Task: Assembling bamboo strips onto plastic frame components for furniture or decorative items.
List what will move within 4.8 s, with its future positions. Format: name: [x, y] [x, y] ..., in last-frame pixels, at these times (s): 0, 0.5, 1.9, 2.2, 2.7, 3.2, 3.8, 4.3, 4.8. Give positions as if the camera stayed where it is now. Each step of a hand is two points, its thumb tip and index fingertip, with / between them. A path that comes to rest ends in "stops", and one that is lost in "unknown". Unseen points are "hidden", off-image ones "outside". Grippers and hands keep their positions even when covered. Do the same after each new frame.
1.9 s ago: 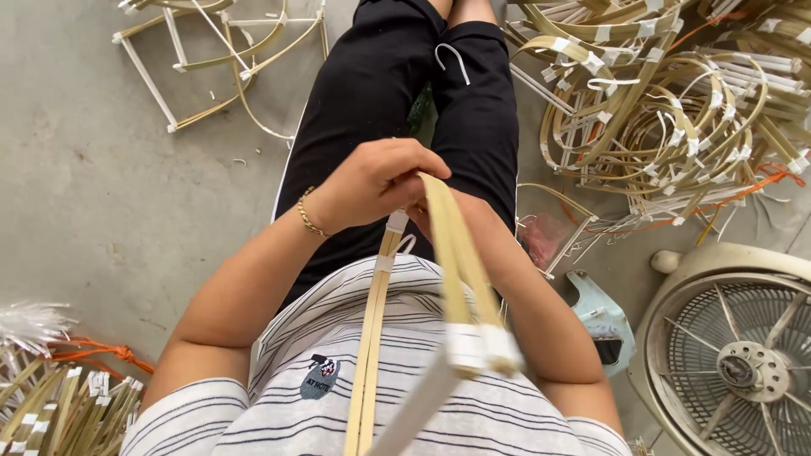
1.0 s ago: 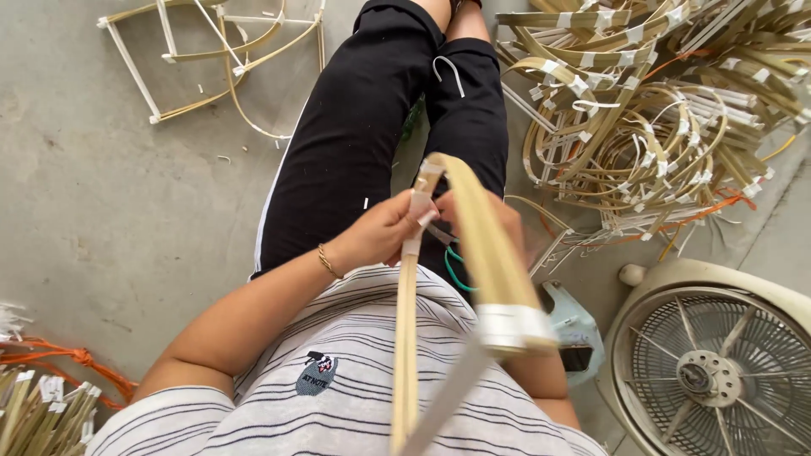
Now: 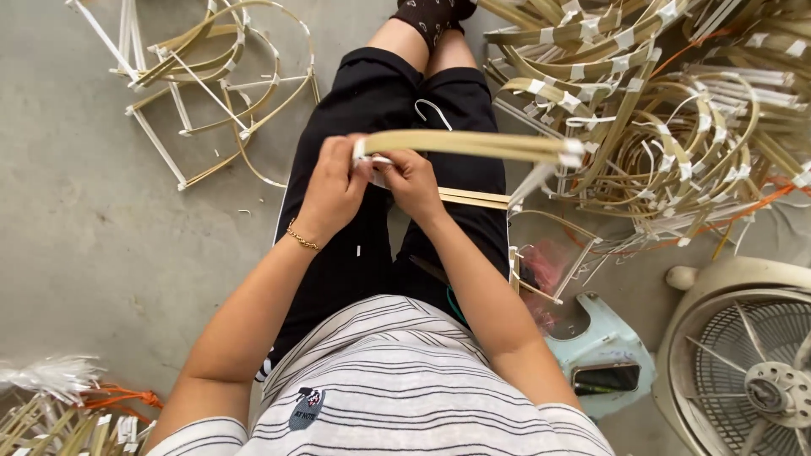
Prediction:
U-shaped bamboo frame with white crossbar: [463, 165] [449, 153] [461, 172] [493, 210] [482, 264] [471, 256] [467, 237] [444, 161] [499, 218]
green-handled scissors: [446, 289] [446, 289] [446, 289] [446, 289] [446, 289] [446, 289] [446, 289] [463, 288] [465, 266]
left hand: [364, 161]/[364, 141] [371, 135]/[362, 140] [319, 126]/[343, 160] [357, 144]/[393, 175] [400, 211]/[412, 194] [390, 214]/[403, 197] [390, 199]/[403, 201] [372, 191]/[395, 186] [391, 203]/[414, 202]
right hand: [375, 164]/[367, 156] [372, 172]/[366, 182] [347, 312]/[365, 304] [451, 231]/[444, 216] [416, 198]/[425, 195] [401, 205]/[399, 201] [405, 210]/[404, 206] [476, 303]/[485, 274] [453, 278]/[467, 238]

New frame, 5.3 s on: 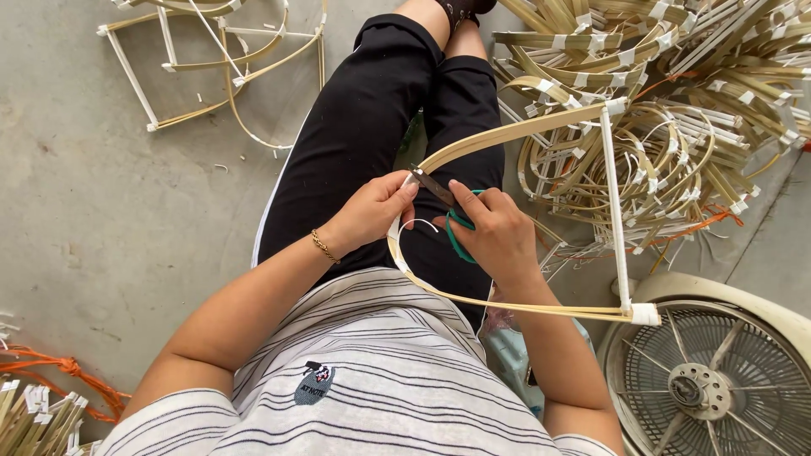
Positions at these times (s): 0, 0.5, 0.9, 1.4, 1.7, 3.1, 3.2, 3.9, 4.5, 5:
U-shaped bamboo frame with white crossbar: [513, 222] [441, 222] [416, 223] [468, 237] [471, 217] [464, 164] [448, 168] [424, 192] outside outside
green-handled scissors: [454, 209] [442, 222] [469, 229] [452, 228] [459, 232] [486, 268] stops
left hand: [415, 184]/[415, 202] [410, 161]/[427, 165] [412, 166]/[419, 171] [423, 160]/[431, 175] [418, 151]/[421, 166] [398, 211]/[394, 171] [408, 192]/[397, 128] [351, 135]/[357, 123] [312, 124]/[289, 92] [380, 168]/[355, 112]
right hand: [440, 224]/[454, 182] [440, 250]/[452, 209] [447, 236]/[459, 202] [442, 238]/[455, 203] [444, 246]/[459, 209] [505, 191]/[499, 167] [492, 199]/[487, 172] [470, 254]/[485, 219] [562, 166]/[578, 149] [579, 140]/[584, 137]

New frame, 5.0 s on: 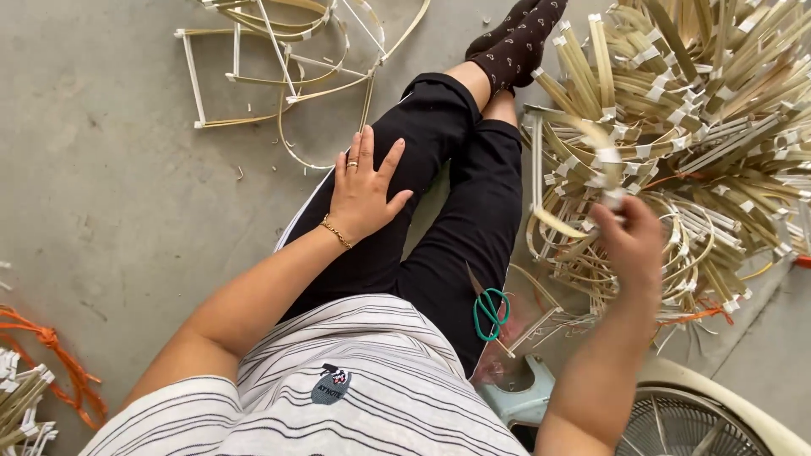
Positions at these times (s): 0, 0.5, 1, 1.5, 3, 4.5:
U-shaped bamboo frame with white crossbar: [577, 177] [463, 171] [522, 234] [531, 260] [466, 264] [475, 259]
left hand: [408, 195]/[399, 141] [399, 138]/[438, 166] [393, 169]/[395, 214] [396, 202]/[428, 210] [461, 235]/[453, 240] [472, 189]/[474, 200]
right hand: [595, 209]/[599, 207] [465, 269]/[465, 249] [508, 273]/[514, 248] [525, 264]/[520, 256] [488, 221]/[492, 196] [406, 264]/[412, 255]

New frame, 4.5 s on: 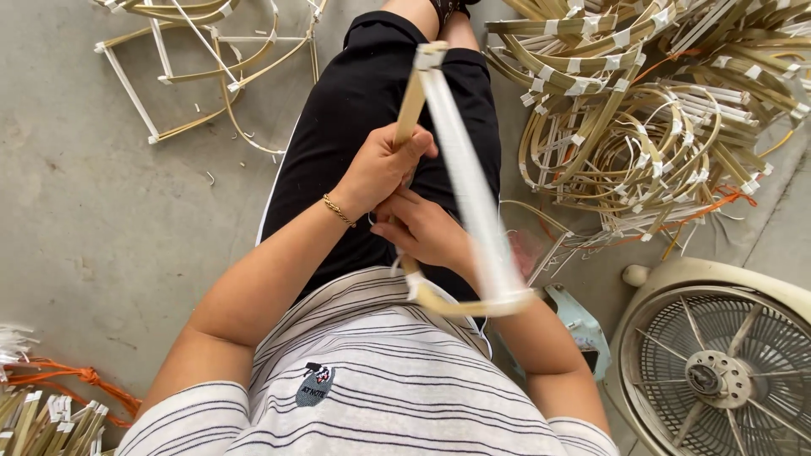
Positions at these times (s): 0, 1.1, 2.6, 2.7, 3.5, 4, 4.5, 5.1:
U-shaped bamboo frame with white crossbar: [444, 209] [323, 295] [363, 347] [369, 340] [444, 267] [460, 276] [451, 276] [425, 98]
left hand: [424, 134]/[430, 145] [362, 193]/[391, 204] [392, 226]/[376, 236] [402, 255]/[385, 241] [401, 134]/[405, 151] [425, 154]/[417, 163] [410, 145]/[407, 162] [309, 93]/[324, 106]
right hand: [378, 231]/[382, 220] [391, 258]/[407, 264] [411, 289]/[411, 286] [413, 290]/[410, 284] [378, 241]/[402, 189] [360, 244]/[382, 227] [383, 214]/[397, 224] [401, 224]/[423, 167]

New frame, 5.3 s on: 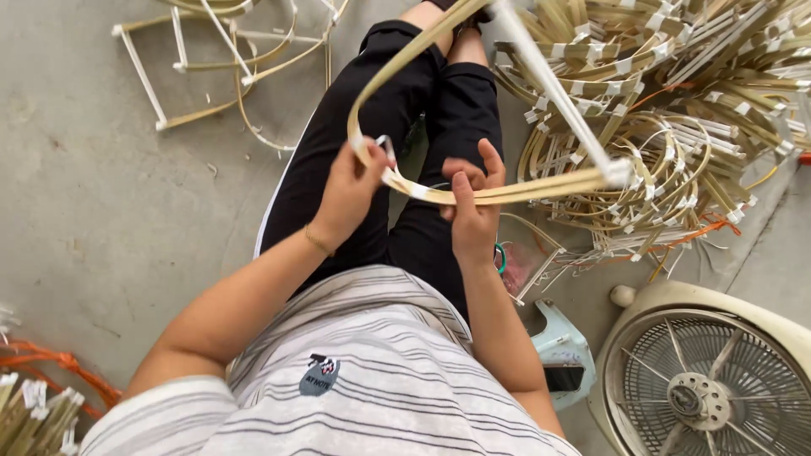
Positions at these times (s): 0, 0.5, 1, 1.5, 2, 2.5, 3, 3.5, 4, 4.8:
U-shaped bamboo frame with white crossbar: [471, 120] [424, 179] [434, 173] [377, 128] [426, 158] [484, 152] [350, 243] [361, 253] [359, 261] [399, 76]
green-handled scissors: [499, 258] [499, 258] [499, 258] [486, 261] [452, 239] [449, 234] [469, 254] [465, 241] [473, 273] [455, 255]
left hand: [369, 147]/[372, 148] [365, 131]/[360, 100] [369, 168]/[367, 162] [364, 151]/[364, 153] [398, 153]/[399, 159] [413, 158]/[413, 165] [391, 140]/[396, 143] [402, 148]/[403, 148] [398, 135]/[397, 134] [329, 89]/[334, 84]
right hand: [463, 181]/[487, 149] [441, 222]/[430, 212] [451, 237]/[451, 215] [486, 276]/[493, 251] [450, 262]/[464, 233] [441, 250]/[447, 217] [447, 272]/[459, 231] [453, 253]/[452, 223] [450, 301]/[450, 254] [454, 278]/[448, 240]

